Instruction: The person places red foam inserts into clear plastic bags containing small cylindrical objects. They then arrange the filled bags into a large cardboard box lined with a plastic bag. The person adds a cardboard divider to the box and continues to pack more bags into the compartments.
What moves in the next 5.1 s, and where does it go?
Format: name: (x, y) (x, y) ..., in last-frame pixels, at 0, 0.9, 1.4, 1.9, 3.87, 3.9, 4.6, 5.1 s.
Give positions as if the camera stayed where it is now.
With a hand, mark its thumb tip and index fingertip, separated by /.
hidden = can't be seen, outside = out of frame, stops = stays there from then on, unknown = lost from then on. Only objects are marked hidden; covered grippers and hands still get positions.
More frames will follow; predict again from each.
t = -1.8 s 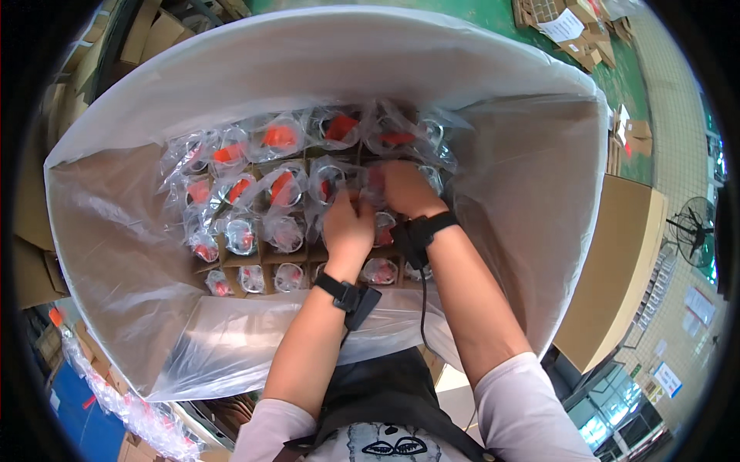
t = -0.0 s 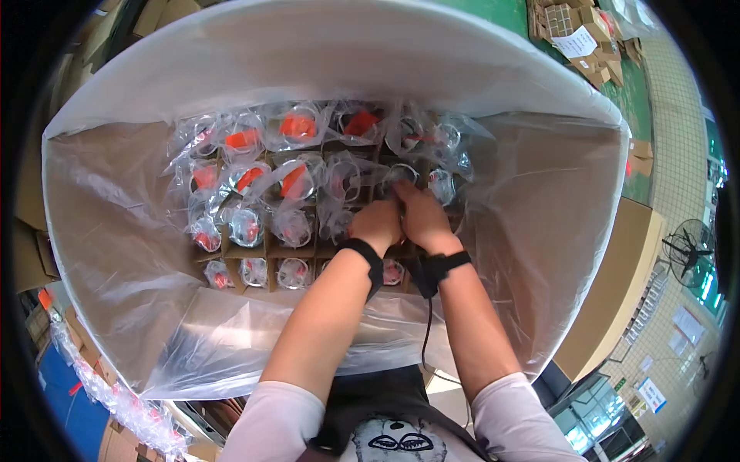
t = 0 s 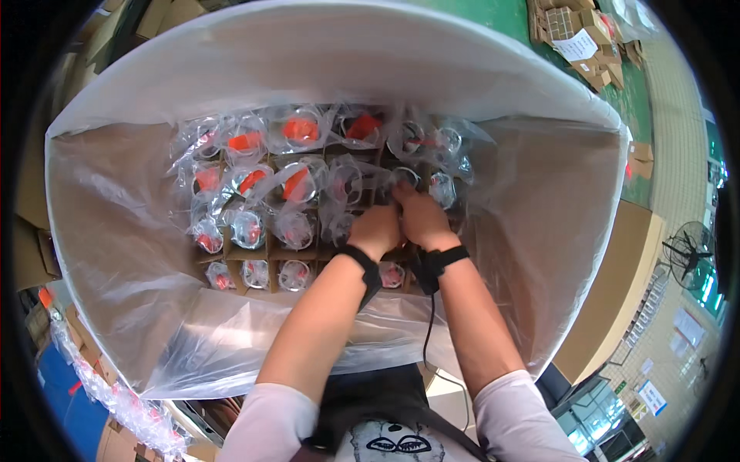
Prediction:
left hand: (400, 228)/(398, 211) (356, 227)/(356, 182) (321, 240)/(313, 242) (308, 216)/(304, 187) (245, 232)/(243, 237) (241, 238)/(238, 245) (194, 193)/(203, 193) (203, 196)/(210, 189)
right hand: (406, 207)/(400, 199) (361, 188)/(366, 181) (368, 207)/(364, 194) (314, 177)/(322, 171) (261, 199)/(267, 189) (260, 201)/(267, 191) (212, 182)/(217, 181) (224, 183)/(229, 183)

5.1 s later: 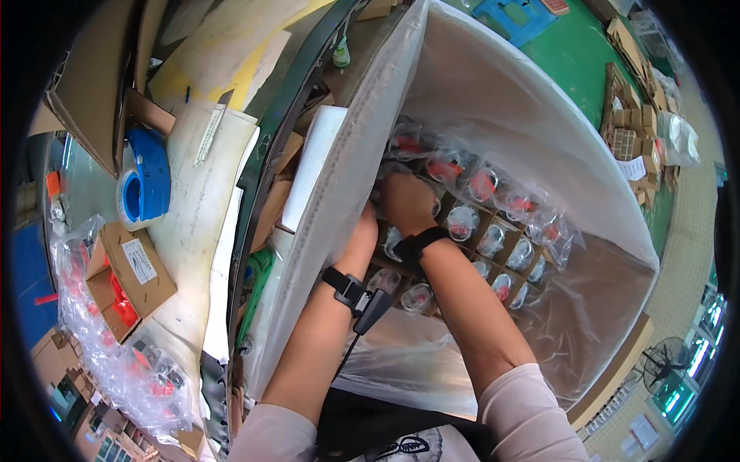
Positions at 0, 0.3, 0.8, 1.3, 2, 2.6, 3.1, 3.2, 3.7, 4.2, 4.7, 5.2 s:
left hand: (360, 190)/(359, 185) (382, 206)/(372, 179) (373, 198)/(367, 181) (370, 214)/(368, 211) (387, 159)/(379, 163) (378, 161)/(379, 155) (394, 170)/(392, 160) (401, 167)/(400, 152) (392, 160)/(387, 155) (407, 168)/(404, 161) (419, 172)/(418, 136) (432, 185)/(435, 169)
right hand: (387, 190)/(388, 191) (407, 196)/(406, 184) (371, 185)/(374, 185) (368, 207)/(368, 204) (416, 178)/(416, 174) (393, 156)/(395, 157) (405, 140)/(410, 146) (398, 147)/(405, 151) (398, 168)/(402, 153) (411, 176)/(406, 160) (432, 209)/(436, 196) (443, 173)/(448, 163)

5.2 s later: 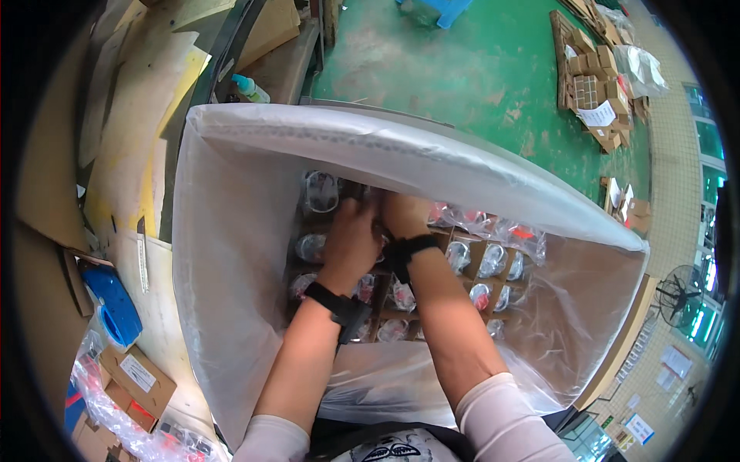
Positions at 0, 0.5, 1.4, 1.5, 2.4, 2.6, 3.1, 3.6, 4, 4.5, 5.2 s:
left hand: (370, 224)/(369, 206) (387, 234)/(371, 218) (393, 216)/(388, 192) (415, 217)/(418, 197) (415, 250)/(417, 232) (410, 223)/(406, 207) (457, 230)/(453, 217) (453, 242)/(453, 227) (456, 239)/(449, 218) (489, 239)/(494, 215) (473, 290)/(470, 272)
right hand: (383, 200)/(386, 187) (385, 225)/(386, 216) (427, 253)/(432, 237) (438, 243)/(441, 228) (408, 205)/(406, 202) (430, 237)/(423, 231) (461, 224)/(462, 210) (455, 221)/(457, 204) (472, 246)/(473, 230) (488, 215)/(487, 211) (481, 233)/(479, 213)

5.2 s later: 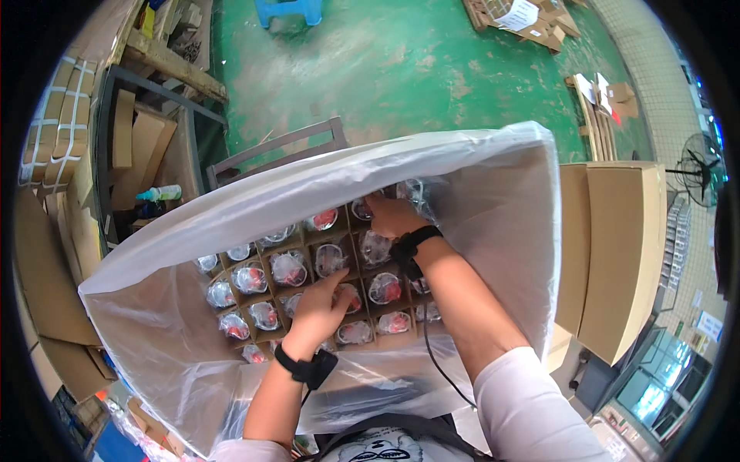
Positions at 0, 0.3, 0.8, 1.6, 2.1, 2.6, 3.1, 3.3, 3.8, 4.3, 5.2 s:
flat cardboard sheet: (52, 289) (52, 289) (52, 289) (52, 289) (52, 289) (52, 289) (60, 304) (46, 313) (477, 413) (401, 432) (332, 277)
left hand: (348, 291)/(345, 271) (339, 363)/(333, 342) (337, 388)/(320, 371) (335, 385)/(318, 371) (340, 381)/(322, 366) outside/(324, 453) outside outside (244, 447)/(195, 436) (239, 435)/(210, 426) (234, 444)/(224, 437)
right hand: (375, 218)/(370, 196) (387, 221)/(409, 209) (414, 178)/(420, 174) (398, 195)/(398, 190) (351, 258)/(349, 243) (410, 461)/(410, 444) (79, 335)/(78, 300) (42, 329)/(39, 308) outside/(590, 449) (547, 456)/(550, 435) (452, 232)/(463, 204)

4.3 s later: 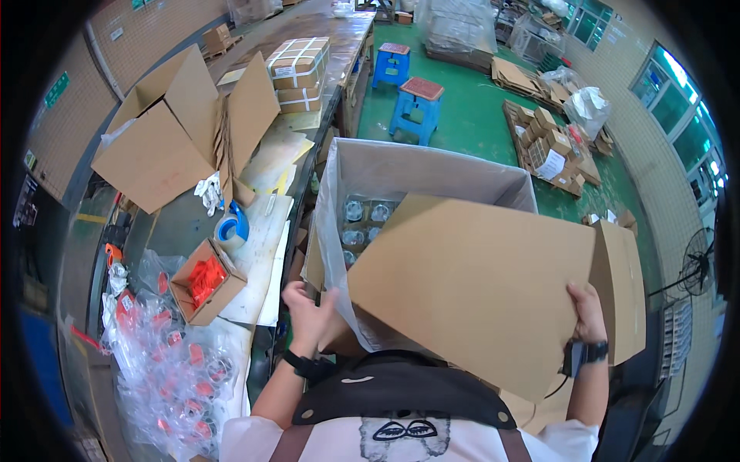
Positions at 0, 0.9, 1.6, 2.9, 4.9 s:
flat cardboard sheet: (480, 283) (431, 248) (417, 252) (425, 234) (425, 234)
cardboard grid divider: (225, 150) (225, 150) (225, 150) (235, 164) (429, 233)
left hand: (334, 294)/(302, 286) (306, 314)/(302, 304) (425, 337)/(424, 337) (181, 290)/(187, 285) (343, 238)/(351, 248)
right hand: (571, 283)/(566, 275) (499, 226)/(504, 218) (427, 282)/(416, 269) (227, 149)/(242, 151) (502, 192)/(507, 205)

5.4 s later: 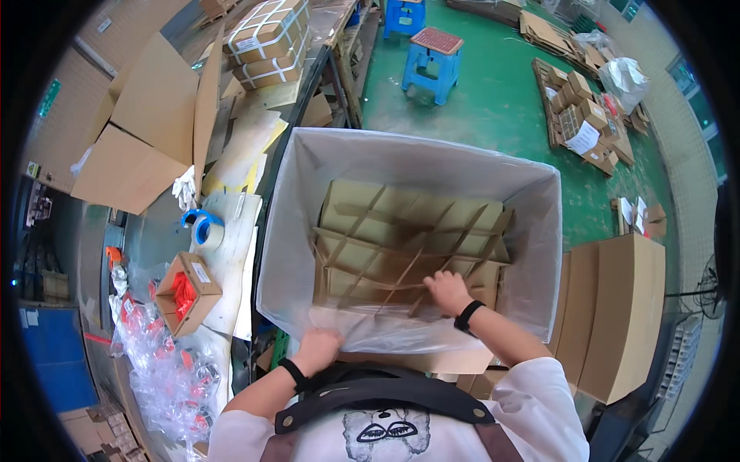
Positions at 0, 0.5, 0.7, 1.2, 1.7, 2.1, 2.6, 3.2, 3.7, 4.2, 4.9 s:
cardboard grid divider: (410, 248) (410, 249) (412, 247) (417, 246) (415, 244) (348, 298) (348, 298) hidden hidden hidden hidden
bagged cylinder with red insert: hidden hidden hidden hidden hidden (200, 388) (212, 377) (209, 366) (202, 348) (202, 348) hidden
left hand: (337, 355)/(340, 345) (358, 248)/(347, 226) (338, 253)/(335, 241) (379, 273)/(374, 247) (420, 299)/(408, 267) (286, 360)/(285, 353) (225, 383)/(207, 371) (235, 381)/(222, 366) (220, 400)/(216, 398) (241, 395)/(226, 384) (206, 401)/(215, 406)
right hand: (436, 297)/(433, 284) (467, 250)/(476, 238) (463, 263)/(457, 251) (397, 279)/(402, 250) (458, 276)/(477, 258) (469, 242)/(454, 229) (239, 378)/(217, 370) (226, 362)/(219, 358) (213, 383)/(210, 376) (215, 382)/(206, 379) (194, 365)/(187, 365)

